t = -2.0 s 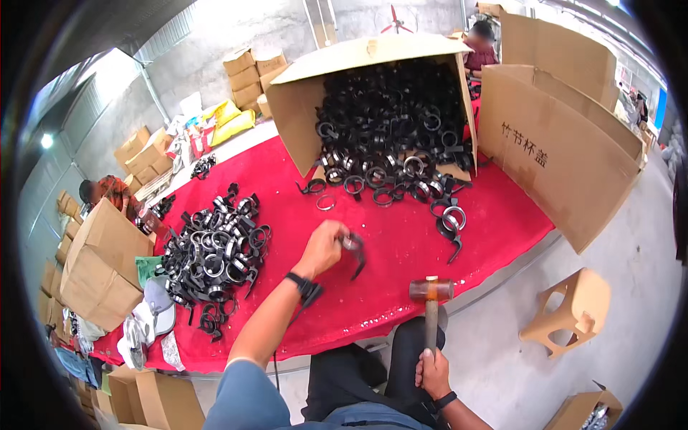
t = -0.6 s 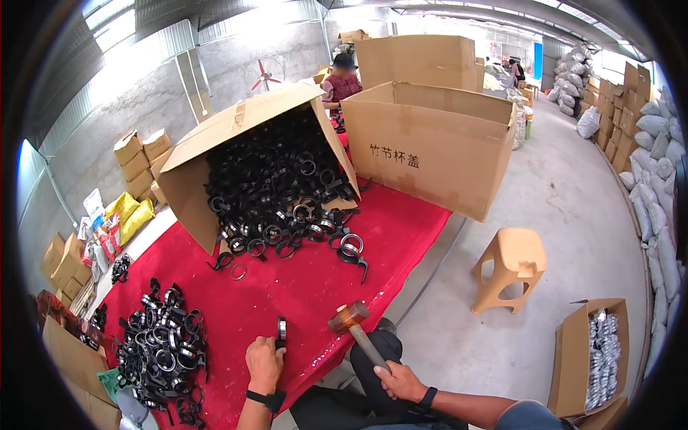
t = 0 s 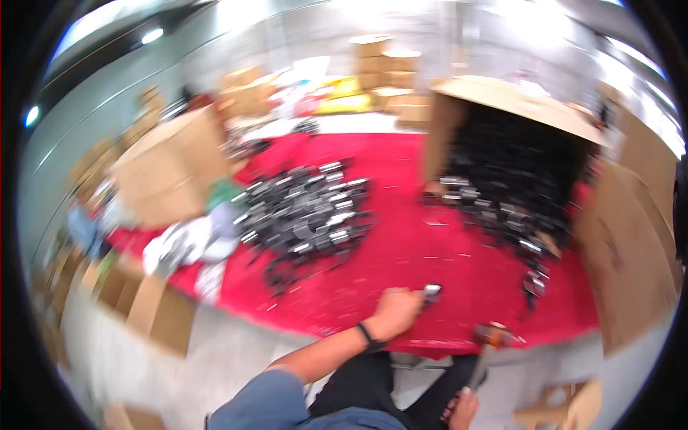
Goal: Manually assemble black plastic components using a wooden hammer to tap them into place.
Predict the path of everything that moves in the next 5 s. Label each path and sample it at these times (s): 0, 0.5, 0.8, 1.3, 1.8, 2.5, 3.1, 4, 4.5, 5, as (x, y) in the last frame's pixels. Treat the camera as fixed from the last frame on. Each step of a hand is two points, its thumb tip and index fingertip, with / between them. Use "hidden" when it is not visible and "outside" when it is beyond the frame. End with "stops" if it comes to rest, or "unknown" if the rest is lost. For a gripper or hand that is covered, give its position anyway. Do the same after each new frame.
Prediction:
wooden-handled mallet with amber head: (487, 347) (499, 338) (496, 341) (475, 340) (479, 347) (477, 346) (486, 352) (518, 365) (447, 347) (471, 307)
black plastic ring handle with metal band: (430, 293) (427, 315) (423, 313) (398, 296) (409, 299) (405, 297) (429, 331) (441, 335) (452, 338) (444, 334)
left hand: (417, 307)/(416, 301) (411, 333)/(408, 323) (409, 334)/(407, 321) (393, 315)/(390, 301) (402, 319)/(392, 313) (396, 313)/(386, 313) (423, 350)/(426, 355) (438, 356)/(438, 364) (442, 360)/(437, 367) (436, 358)/(432, 363)
right hand: (466, 389)/(456, 396) (478, 381)/(468, 392) (475, 384)/(465, 394) (454, 382)/(449, 390) (457, 387)/(449, 396) (457, 387)/(448, 395) (461, 391)/(456, 400) (463, 407)/(477, 401) (457, 397)/(471, 387) (480, 362)/(490, 370)

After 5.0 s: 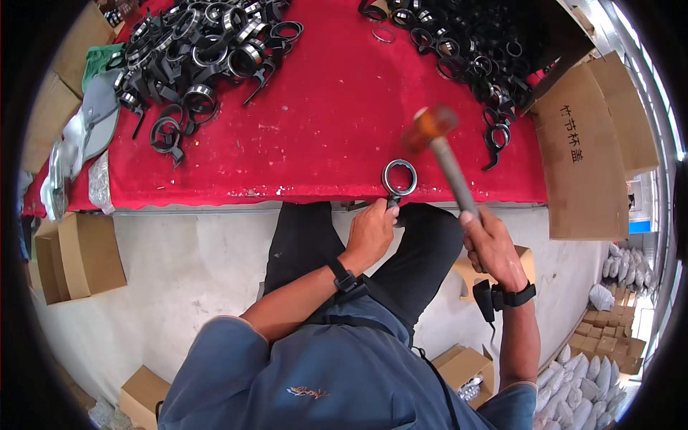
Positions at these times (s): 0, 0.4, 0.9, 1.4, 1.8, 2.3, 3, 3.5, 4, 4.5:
wooden-handled mallet with amber head: (441, 148) (471, 191) (455, 205) (478, 216) (476, 223) (489, 232) (461, 207) (448, 205) (447, 202) (467, 210)
black plastic ring handle with metal band: (399, 178) (386, 164) (192, 22) hidden hidden hidden hidden hidden hidden hidden
black plastic ring handle with metal band: (496, 139) (496, 139) (496, 139) (496, 139) (484, 132) (442, 145) (373, 169) (375, 172) (363, 174) (379, 180)
left hand: (393, 209)/(387, 215) (370, 207)/(361, 198) (200, 20)/(182, 16) (471, 139)/(461, 125) (483, 161)/(471, 153) (426, 159)/(416, 170) (365, 193)/(368, 199) (370, 197)/(371, 202) (361, 207)/(361, 211) (378, 207)/(374, 214)
right hand: (458, 222)/(465, 231) (457, 244)/(454, 253) (442, 253)/(439, 260) (444, 249)/(437, 253) (444, 254)/(438, 259) (455, 262)/(449, 269) (435, 251)/(432, 255) (431, 254)/(432, 260) (426, 250)/(432, 253) (444, 252)/(443, 257)

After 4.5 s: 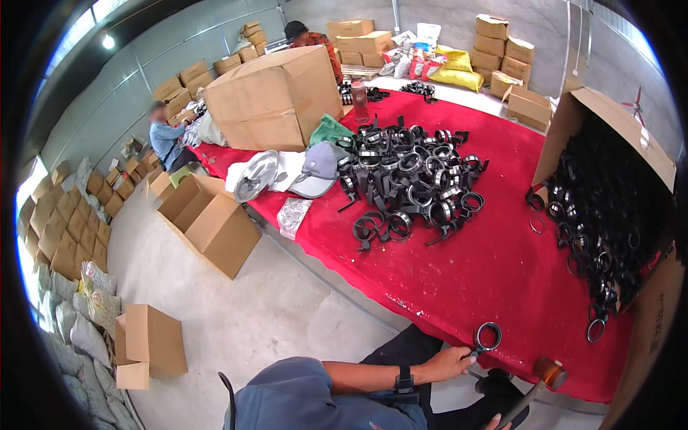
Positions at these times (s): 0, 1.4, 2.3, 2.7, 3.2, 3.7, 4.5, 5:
wooden-handled mallet with amber head: (539, 386) (529, 384) stops
right hand: (500, 412)/(498, 420) (488, 415)/(489, 423) stops

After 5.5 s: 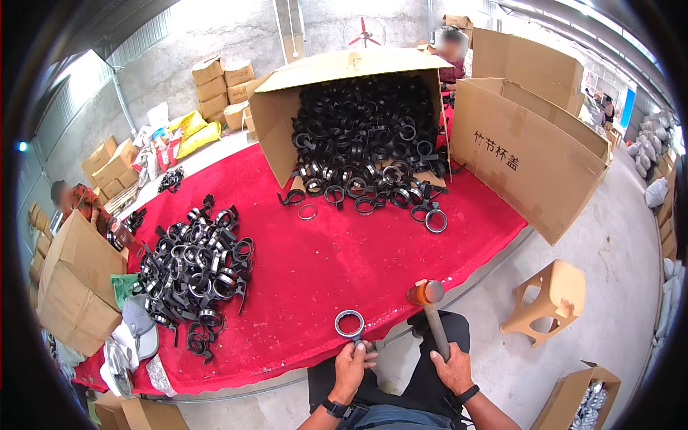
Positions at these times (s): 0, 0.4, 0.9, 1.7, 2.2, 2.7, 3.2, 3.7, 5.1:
wooden-handled mallet with amber head: (430, 307) (441, 298) (480, 209) (438, 301) (437, 300) (438, 297) (402, 328) (404, 300) (414, 283)
black plastic ring handle with metal band: (349, 325) (350, 325) (350, 324) (351, 324) (352, 325) (354, 321) (356, 323) (355, 321) (335, 330)
left hand: (361, 344)/(367, 344) (357, 346)/(364, 345) (359, 346)/(364, 344) (362, 345)/(371, 343) (362, 345)/(371, 344) (365, 342)/(373, 341) (366, 342)/(375, 345) (366, 340)/(373, 344) (349, 355)/(360, 347)
right hand: (432, 354)/(445, 350) (439, 347)/(447, 344) (456, 274)/(457, 278) (436, 348)/(440, 352) (435, 348)/(441, 352) (438, 348)/(444, 352) (420, 371)/(424, 369) (422, 357)/(431, 354) (435, 330)/(431, 341)

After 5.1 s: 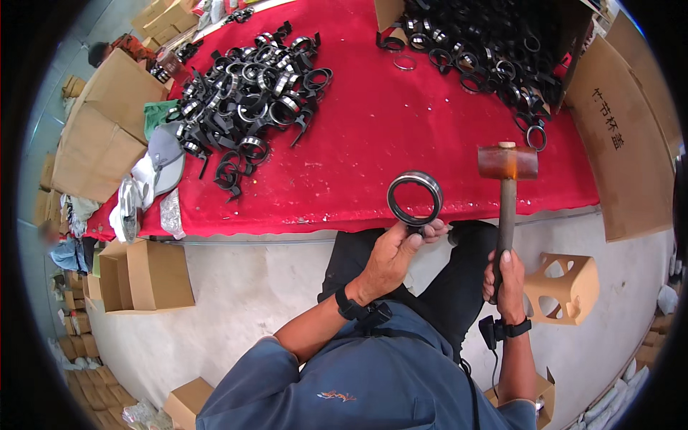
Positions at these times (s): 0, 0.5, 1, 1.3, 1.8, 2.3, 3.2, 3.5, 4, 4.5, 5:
wooden-handled mallet with amber head: (507, 188) (483, 211) (483, 214) (488, 216) (509, 166) (503, 145) (507, 216) (503, 227) (497, 230) (501, 225) (499, 224)
black plastic ring handle with metal band: (414, 199) (332, 157) (343, 160) (364, 214) (429, 271) (427, 267) (294, 120) hidden hidden hidden hidden
black plastic ring handle with metal band: (440, 58) (440, 58) (440, 58) (440, 58) (440, 58) (440, 58) (440, 58) (440, 58) (437, 59) (416, 120) (397, 141)
left hand: (420, 235)/(431, 231) (324, 197)/(346, 205) (317, 200)/(338, 223) (325, 222)/(356, 250) (403, 275)/(409, 255) (414, 267)/(423, 254) (306, 120)/(298, 109) (400, 107)/(394, 90) (438, 70)/(434, 70) (392, 117)/(393, 118) (377, 166)/(366, 171)
right hand: (507, 250)/(492, 259) (484, 263)/(478, 273) (484, 267)/(477, 276) (488, 269)/(479, 277) (473, 278)/(475, 247) (449, 280)/(460, 246) (481, 278)/(487, 272) (476, 280)/(483, 279) (472, 281)/(479, 279) stops

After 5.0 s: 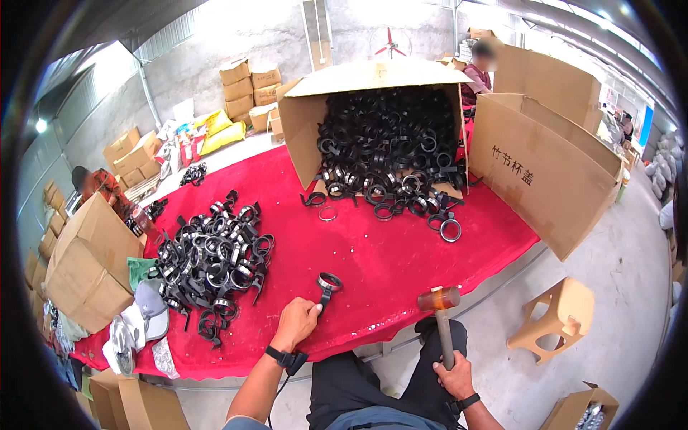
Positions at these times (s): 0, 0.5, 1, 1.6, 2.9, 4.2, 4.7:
wooden-handled mallet with amber head: (442, 313) (453, 307) (430, 302) (412, 282) (415, 282) (450, 308) (446, 320)
black plastic ring handle with metal band: (329, 284) (334, 280) (341, 327) (347, 322) (357, 321) (401, 306) (403, 305)
left hand: (319, 308)/(313, 313) (339, 296)/(331, 300) (351, 345)/(357, 353) (358, 337)/(366, 344) (371, 338)/(374, 344) (406, 330)/(407, 336) (410, 329)/(410, 336)
right hand: (435, 365)/(443, 363) (444, 359)/(449, 354) (428, 353)/(433, 346) (414, 339)/(420, 332) (421, 334)/(436, 327) (453, 358)/(454, 355) (447, 363)/(457, 360)

